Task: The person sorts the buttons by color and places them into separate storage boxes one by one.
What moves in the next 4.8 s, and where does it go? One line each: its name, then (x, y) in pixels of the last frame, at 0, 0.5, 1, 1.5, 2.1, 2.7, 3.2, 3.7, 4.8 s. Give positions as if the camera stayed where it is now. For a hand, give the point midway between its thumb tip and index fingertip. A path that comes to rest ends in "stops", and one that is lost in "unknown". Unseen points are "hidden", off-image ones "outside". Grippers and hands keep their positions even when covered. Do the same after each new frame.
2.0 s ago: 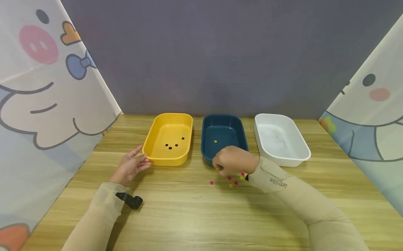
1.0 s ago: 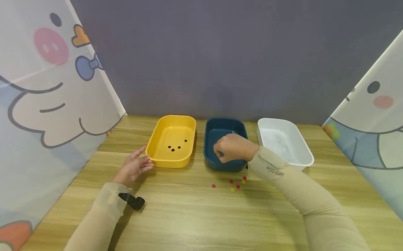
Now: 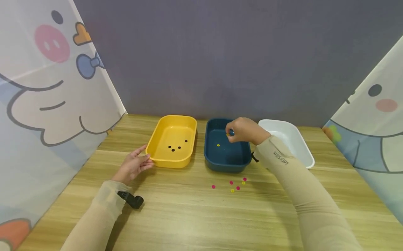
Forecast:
small yellow button: (227, 135) (228, 132) (225, 130) (224, 132) (218, 135) (215, 143) (212, 149) stops
right hand: (230, 138) (229, 134) (226, 130) (225, 133) (219, 137) (215, 145) (211, 144) (211, 145) (231, 183)

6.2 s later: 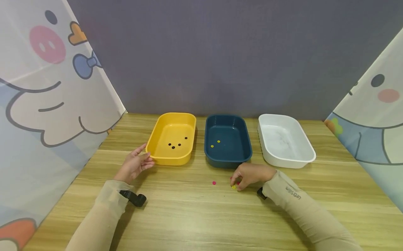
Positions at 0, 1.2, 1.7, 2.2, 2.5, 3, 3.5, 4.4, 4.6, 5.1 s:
small yellow button: (234, 187) hidden hidden (235, 184) (233, 175) (236, 156) (234, 145) (221, 127) (217, 123) (214, 122)
right hand: (237, 193) (245, 192) (244, 191) (243, 187) (234, 178) (239, 157) (238, 145) (221, 127) (218, 124) (214, 122)

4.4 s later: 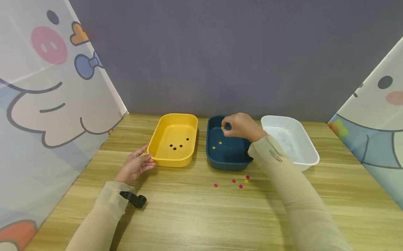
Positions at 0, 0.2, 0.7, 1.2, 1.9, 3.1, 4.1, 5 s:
small yellow button: (223, 128) (219, 124) (216, 124) (215, 130) (216, 137) (220, 147) stops
right hand: (223, 129) (220, 125) (216, 124) (216, 131) (216, 140) (235, 139) (255, 174) (250, 185)

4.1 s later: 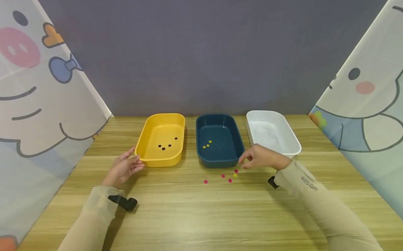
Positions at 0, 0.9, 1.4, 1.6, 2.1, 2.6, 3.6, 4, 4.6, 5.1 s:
small yellow button: (235, 175) (235, 175) (235, 175) (236, 175) (236, 175) (236, 176) (231, 170) (228, 168) (227, 148) (221, 140)
right hand: (242, 168) (238, 179) (237, 180) (238, 180) (239, 180) (241, 180) (239, 179) (233, 173) (230, 151) (224, 144)

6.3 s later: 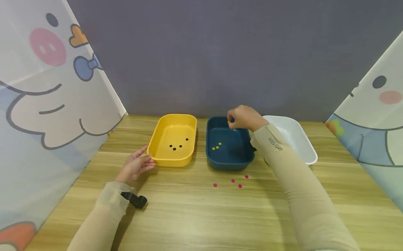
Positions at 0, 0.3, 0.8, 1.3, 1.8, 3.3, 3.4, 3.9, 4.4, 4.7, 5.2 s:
small yellow button: (229, 121) (229, 119) (228, 125) (226, 131) (225, 135) (224, 143) stops
right hand: (230, 124) (231, 122) (230, 128) (228, 133) (226, 136) (218, 149) (222, 158) (247, 179) (263, 181) (263, 181) (260, 178)

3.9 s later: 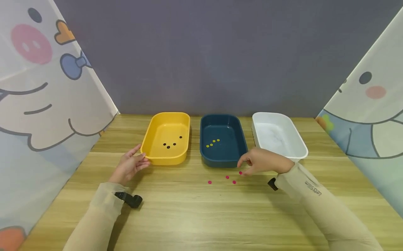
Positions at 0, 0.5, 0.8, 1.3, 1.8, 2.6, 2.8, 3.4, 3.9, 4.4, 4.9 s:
right hand: (242, 175) (257, 177) (257, 177) (254, 174) (246, 175) (242, 178) (242, 178) (242, 179) (245, 180) (241, 184) (245, 184)

